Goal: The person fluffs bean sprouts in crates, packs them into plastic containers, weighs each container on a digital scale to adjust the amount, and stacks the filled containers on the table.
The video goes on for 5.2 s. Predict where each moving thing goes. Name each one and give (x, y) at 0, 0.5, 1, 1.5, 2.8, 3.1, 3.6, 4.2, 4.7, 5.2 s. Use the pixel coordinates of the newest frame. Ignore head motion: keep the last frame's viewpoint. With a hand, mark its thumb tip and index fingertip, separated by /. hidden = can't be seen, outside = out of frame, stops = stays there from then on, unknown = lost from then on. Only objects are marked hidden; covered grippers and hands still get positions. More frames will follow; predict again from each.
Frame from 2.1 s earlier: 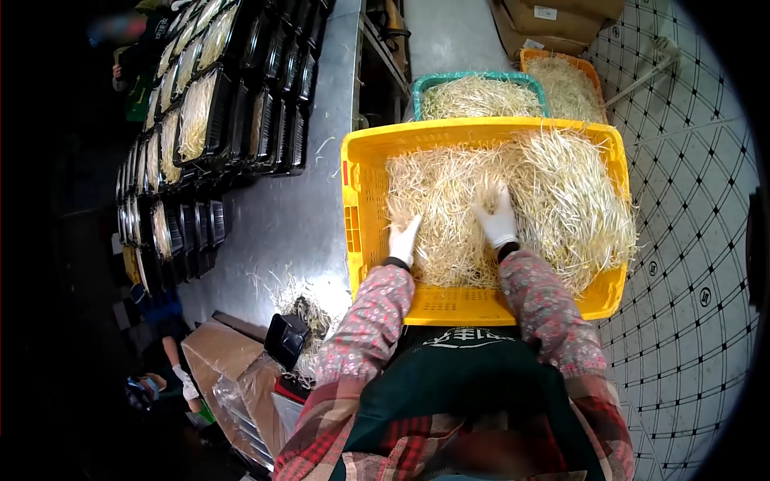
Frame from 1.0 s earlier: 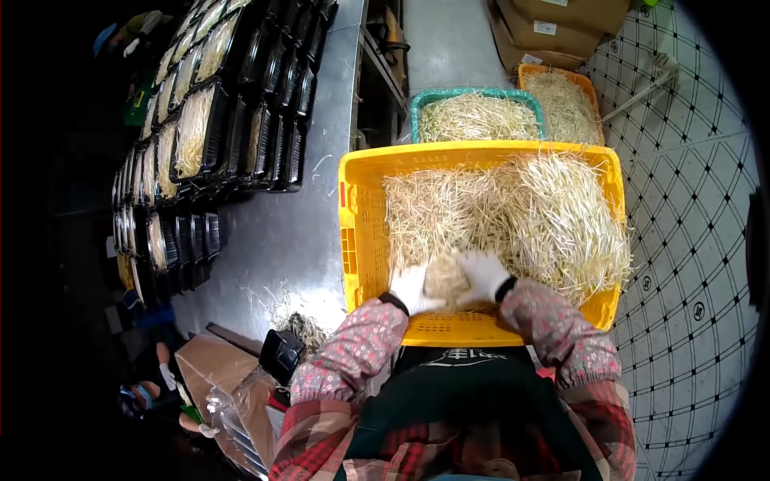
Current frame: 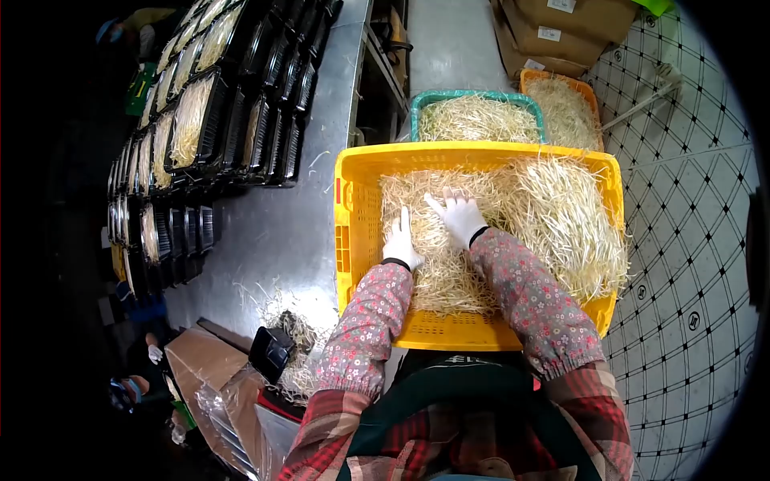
black plastic container: (271, 352) (271, 352) (271, 352) (271, 352) (271, 352) (277, 355) (289, 356) (253, 432) (276, 438) (277, 438)
bunch of bean sprouts: (433, 234) (443, 191) (446, 235) (467, 179) (433, 236) (428, 249) (432, 254) (244, 415) (271, 434) (275, 436)
left hand: (425, 260)/(403, 213) (404, 292)/(406, 267) (436, 253)/(422, 200) (420, 272)/(409, 242) (264, 371)/(251, 367) (266, 372)/(261, 377) (272, 378)/(270, 381) (260, 443)/(241, 449) (279, 458)/(265, 458) (280, 451)/(264, 448)
right hand: (454, 226)/(429, 195) (469, 195)/(453, 168) (466, 249)/(453, 198) (481, 181)/(478, 168) (438, 268)/(426, 210) (436, 271)/(425, 229) (433, 277)/(416, 237) (261, 428)/(245, 423) (288, 450)/(269, 451) (272, 435)/(266, 429)

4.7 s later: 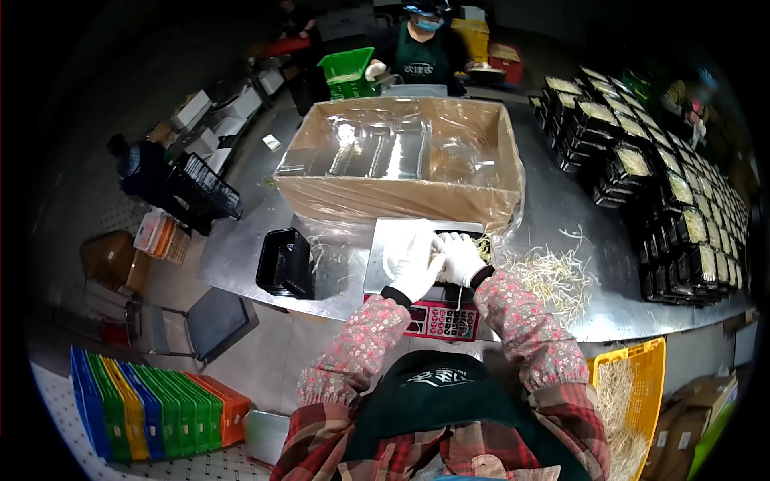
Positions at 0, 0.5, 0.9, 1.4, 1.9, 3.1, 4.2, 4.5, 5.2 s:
left hand: (436, 259)/(429, 232) (445, 261)/(447, 236) (434, 254)/(427, 228) (387, 272)/(371, 251) (415, 253)/(418, 238) (460, 263)/(458, 240) (369, 258)/(363, 245) (392, 261)/(391, 241) (461, 248)/(459, 243)
right hand: (440, 271)/(433, 238) (485, 262)/(488, 253) (540, 237)/(539, 236) (559, 248)/(558, 244) (469, 246)/(464, 235) (446, 258)/(465, 230) (494, 231)/(495, 232) (452, 324)/(439, 300) (456, 239)/(465, 221)

